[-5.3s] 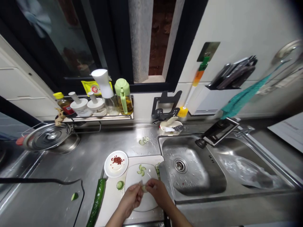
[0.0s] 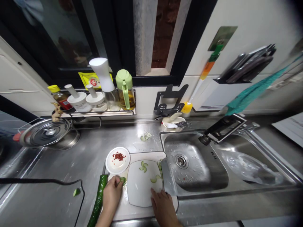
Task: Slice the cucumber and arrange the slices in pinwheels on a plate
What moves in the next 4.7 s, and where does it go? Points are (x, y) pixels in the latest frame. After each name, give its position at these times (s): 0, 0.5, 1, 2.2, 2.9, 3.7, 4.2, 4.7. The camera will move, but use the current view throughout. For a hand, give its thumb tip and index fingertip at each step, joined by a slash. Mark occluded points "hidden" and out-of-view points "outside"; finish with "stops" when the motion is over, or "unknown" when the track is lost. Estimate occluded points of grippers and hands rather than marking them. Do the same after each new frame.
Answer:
thin cucumber slice: (123, 181) (142, 191) (150, 190) (156, 180) stops
left hand: (122, 179)/(120, 184) (144, 185)/(141, 185) (150, 180)/(148, 188) (152, 176)/(154, 178) (152, 175)/(154, 177) (148, 176)/(150, 178) (119, 181)/(118, 177) (120, 181)/(120, 182)
right hand: (155, 198)/(150, 190) (146, 189)/(145, 189) (154, 188)/(152, 191) (161, 183)/(158, 184) (160, 183)/(157, 183) (163, 186)/(159, 188) (155, 194)/(153, 197) (153, 196)/(150, 199)

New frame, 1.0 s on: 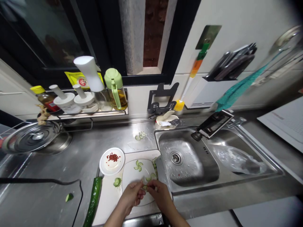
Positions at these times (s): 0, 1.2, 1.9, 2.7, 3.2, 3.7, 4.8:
thin cucumber slice: (145, 188) (151, 177) stops
thin cucumber slice: hidden hidden hidden hidden hidden (117, 182) (140, 190)
left hand: (144, 178)/(143, 187) (147, 174)/(149, 176) (147, 173)/(149, 175) (142, 174)/(145, 177) (114, 182)/(113, 178) (114, 182)/(115, 183) (140, 183)/(138, 186)
right hand: (148, 186)/(147, 189) (155, 180)/(153, 181) (155, 180)/(152, 181) (157, 183)/(154, 185) (150, 192)/(148, 195) (148, 194)/(145, 197) (143, 188)/(141, 191)

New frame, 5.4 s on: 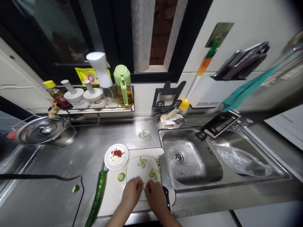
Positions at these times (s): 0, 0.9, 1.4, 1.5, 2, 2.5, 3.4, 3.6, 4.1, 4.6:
thin cucumber slice: hidden hidden hidden hidden hidden hidden (122, 176) (122, 177) (134, 184) (139, 184)
left hand: (139, 185)/(142, 187) (139, 184)/(142, 188) (140, 185)/(142, 189) (139, 184)/(141, 189) (117, 179)/(116, 173) (119, 178)/(119, 177) (118, 178)/(121, 175) (118, 177)/(120, 179) (134, 181)/(131, 183) (139, 175)/(140, 182)
right hand: (149, 190)/(147, 189) (148, 199)/(145, 199) (149, 202)/(145, 201) (149, 201)/(145, 200) (158, 192)/(154, 191) (160, 191)/(154, 190) (157, 192)/(152, 192) (157, 192)/(152, 192) (143, 184)/(141, 181) (142, 183)/(141, 185)

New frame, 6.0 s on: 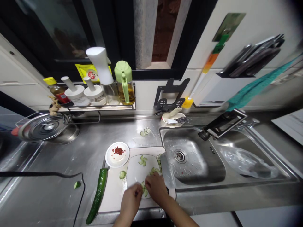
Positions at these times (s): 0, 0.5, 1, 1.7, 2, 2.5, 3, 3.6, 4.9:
thin cucumber slice: hidden hidden hidden hidden hidden hidden (122, 176) (131, 183) (130, 174)
left hand: (140, 190)/(143, 193) (139, 190)/(143, 193) (139, 191)/(142, 192) (138, 192)/(142, 191) (138, 193)/(142, 190) (119, 177)/(119, 171) (119, 176)/(120, 176) (132, 178)/(130, 178) (129, 173)/(129, 174)
right hand: (147, 182)/(146, 185) (146, 183)/(146, 185) (147, 184)/(146, 186) (147, 185)/(146, 187) (148, 185)/(147, 187) (154, 187)/(151, 189) (153, 187)/(151, 189) (137, 178)/(135, 176) (137, 169)/(136, 171)

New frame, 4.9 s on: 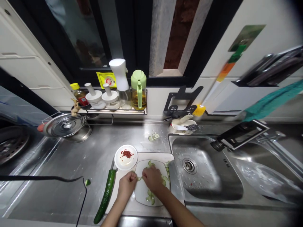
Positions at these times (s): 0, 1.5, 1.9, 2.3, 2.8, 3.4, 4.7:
thin cucumber slice: hidden hidden (130, 178) (131, 179) (140, 187) (142, 185) (141, 179)
left hand: (136, 178)/(136, 179) (132, 177)/(133, 177) (127, 180)/(127, 177) (128, 178)/(128, 181) (140, 184)/(139, 184) (142, 180)/(140, 182) (137, 175)/(139, 179)
right hand: (145, 175)/(144, 177) (146, 182)/(143, 179) (149, 186)/(147, 183) (148, 187)/(146, 187) (144, 184)/(142, 186) (145, 186)/(144, 188) (146, 180)/(144, 182)

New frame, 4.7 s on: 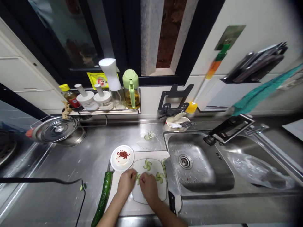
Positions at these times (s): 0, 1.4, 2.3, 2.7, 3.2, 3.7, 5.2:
small red pepper piece: hidden hidden hidden (123, 163) (136, 180) (138, 178) hidden
left hand: (134, 174)/(136, 178) (134, 174)/(136, 177) (118, 158)/(119, 157) (121, 163)/(123, 164) (136, 179)/(137, 182) (135, 179)/(137, 182) (121, 166)/(123, 166)
right hand: (143, 178)/(141, 181) (143, 179)/(140, 182) (154, 187)/(152, 191) (153, 187)/(151, 191) (145, 180)/(143, 184) (143, 180)/(138, 179) (149, 183)/(144, 182)

